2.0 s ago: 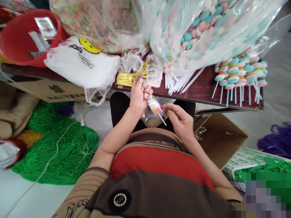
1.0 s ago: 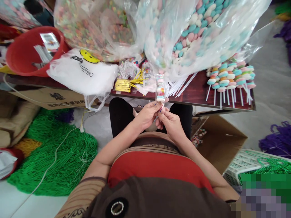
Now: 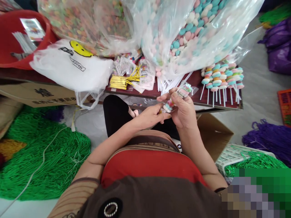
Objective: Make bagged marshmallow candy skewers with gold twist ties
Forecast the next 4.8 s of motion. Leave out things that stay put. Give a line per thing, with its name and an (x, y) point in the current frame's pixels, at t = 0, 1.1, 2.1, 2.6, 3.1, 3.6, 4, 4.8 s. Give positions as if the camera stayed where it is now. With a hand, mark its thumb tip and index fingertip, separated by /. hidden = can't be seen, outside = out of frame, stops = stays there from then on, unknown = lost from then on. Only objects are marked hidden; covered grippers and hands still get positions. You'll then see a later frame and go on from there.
bagged marshmallow skewer: (176, 99) (171, 92) (108, 70) (138, 70) (141, 70) (159, 83) (153, 77) (155, 98)
gold twist tie: hidden hidden hidden (137, 83) (141, 85) (148, 96) (149, 90) hidden
left hand: (172, 114)/(167, 114) (163, 103)/(161, 110) (114, 76)/(118, 84) unknown
right hand: (172, 90)/(170, 92) (163, 96)/(163, 95) unknown

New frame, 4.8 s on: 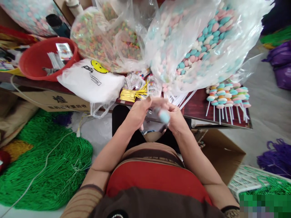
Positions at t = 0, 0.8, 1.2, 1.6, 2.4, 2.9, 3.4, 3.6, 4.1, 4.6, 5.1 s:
bagged marshmallow skewer: (163, 114) (160, 111) (186, 138) (219, 155) hidden hidden hidden hidden hidden hidden hidden
clear printed candy bag: hidden hidden hidden hidden (154, 92) (153, 90) (175, 102) (180, 111) (176, 115) (176, 117) (172, 110)
right hand: (157, 107)/(160, 111) (165, 110)/(164, 113) (190, 121)/(187, 123) (223, 145)/(223, 145) (195, 132)/(192, 128) (184, 130)/(179, 127) (194, 102)/(176, 104) (182, 105)/(178, 103) (181, 111)/(181, 115) (183, 113)/(180, 119) (199, 104)/(192, 107)

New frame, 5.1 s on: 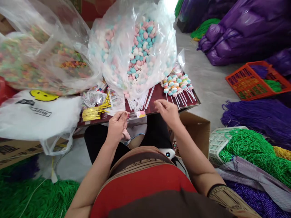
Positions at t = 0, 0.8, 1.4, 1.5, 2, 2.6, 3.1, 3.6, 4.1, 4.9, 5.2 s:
pastel marshmallow skewer: (165, 85) (170, 87) (150, 112) (149, 112) (150, 114) (153, 115) (151, 116) (145, 100) (134, 114) (158, 101) (147, 116)
clear printed candy bag: (136, 114) (129, 110) (126, 114) (126, 114) (127, 115) (130, 118) (129, 118) (138, 120) (144, 129) (125, 116) (126, 116)
left hand: (128, 112)/(128, 115) (121, 110)/(122, 112) (113, 113)/(117, 114) (113, 114)/(117, 114) (115, 114)/(119, 115) (118, 115)/(121, 116) (118, 116)/(121, 118) (127, 117)/(130, 118) (139, 128)/(140, 128) (117, 109)/(118, 116) (117, 110)/(118, 116)
right hand: (155, 101)/(153, 104) (176, 98)/(175, 100) (163, 119)/(161, 119) (163, 119)/(160, 119) (163, 119)/(161, 119) (165, 117)/(166, 118) (163, 118)/(163, 119) (149, 114)/(150, 115) (139, 129)/(143, 128) (165, 118)/(163, 121) (163, 123)/(158, 124)

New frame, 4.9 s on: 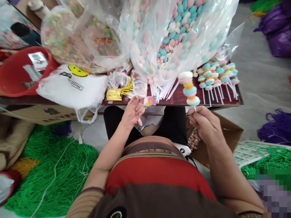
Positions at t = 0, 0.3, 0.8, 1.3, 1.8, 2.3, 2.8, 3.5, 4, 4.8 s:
pastel marshmallow skewer: (190, 90) (171, 106) (174, 105) (176, 108) (173, 106) (169, 111) (164, 110) (158, 104) (149, 100) (148, 93)
clear printed candy bag: (146, 101) (147, 102) (151, 102) (153, 105) (154, 105) (154, 109) (155, 109) (149, 99) (146, 97) (147, 91)
left hand: (139, 93)/(139, 100) (140, 93)/(139, 100) (142, 95)/(143, 100) (145, 96)/(145, 101) (146, 97)/(146, 100) (148, 100)/(147, 103) (149, 101)/(149, 104) (141, 112)/(153, 98) (157, 100)/(157, 102) (162, 107)/(159, 107)
right hand: (193, 112)/(188, 114) (188, 116)/(181, 116) (192, 116)/(189, 113) (198, 113)/(195, 113) (196, 114)/(192, 114) (189, 114)/(188, 116) (184, 115)/(184, 121) (178, 114)/(177, 118) (169, 116)/(164, 115) (164, 112)/(160, 115)

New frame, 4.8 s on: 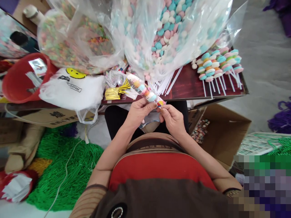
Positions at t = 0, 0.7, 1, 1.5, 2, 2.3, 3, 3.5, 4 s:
pastel marshmallow skewer: (144, 90) (143, 87) (141, 88) (165, 102) (156, 95) (147, 90) (102, 87) (107, 85) (125, 80)
clear printed candy bag: (143, 88) (143, 85) (140, 87) (165, 100) (157, 94) (148, 89) (101, 86) (106, 84) (125, 79)
gold twist tie: hidden hidden hidden hidden hidden hidden (128, 82) (122, 76) (127, 92)
left hand: (158, 103)/(156, 104) (154, 99)/(153, 101) (152, 93)/(157, 98) (168, 119)/(164, 126) (153, 107)/(155, 113) (143, 104)/(141, 108) (108, 92)/(112, 99) (113, 91)/(117, 97) (127, 92)/(127, 97)
right hand: (161, 108)/(158, 111) (159, 110)/(153, 101) (155, 112)/(152, 106) (170, 106)/(157, 97) (147, 105)/(148, 98) (137, 96)/(142, 95) (127, 80)/(128, 81) (129, 78)/(127, 80) (132, 93)/(132, 96)

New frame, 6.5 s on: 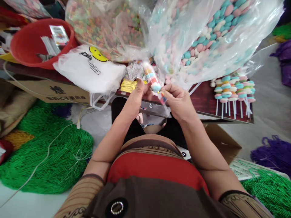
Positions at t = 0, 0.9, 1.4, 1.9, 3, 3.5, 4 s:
pastel marshmallow skewer: (151, 77) (208, 144) hidden hidden hidden hidden hidden
clear printed candy bag: (151, 77) (209, 145) hidden hidden hidden hidden hidden
gold twist tie: (159, 93) (195, 126) hidden hidden hidden hidden hidden
clear printed candy bag: hidden hidden hidden (155, 77) (154, 77) (153, 77) (157, 71)
left hand: (138, 74)/(155, 96) (177, 125)/(189, 121) unknown
right hand: (158, 89)/(160, 93) (199, 126)/(199, 130) (214, 131)/(211, 128) (156, 83)/(156, 82) (153, 88)/(152, 90) (151, 89)/(150, 91) (175, 71)/(170, 68)

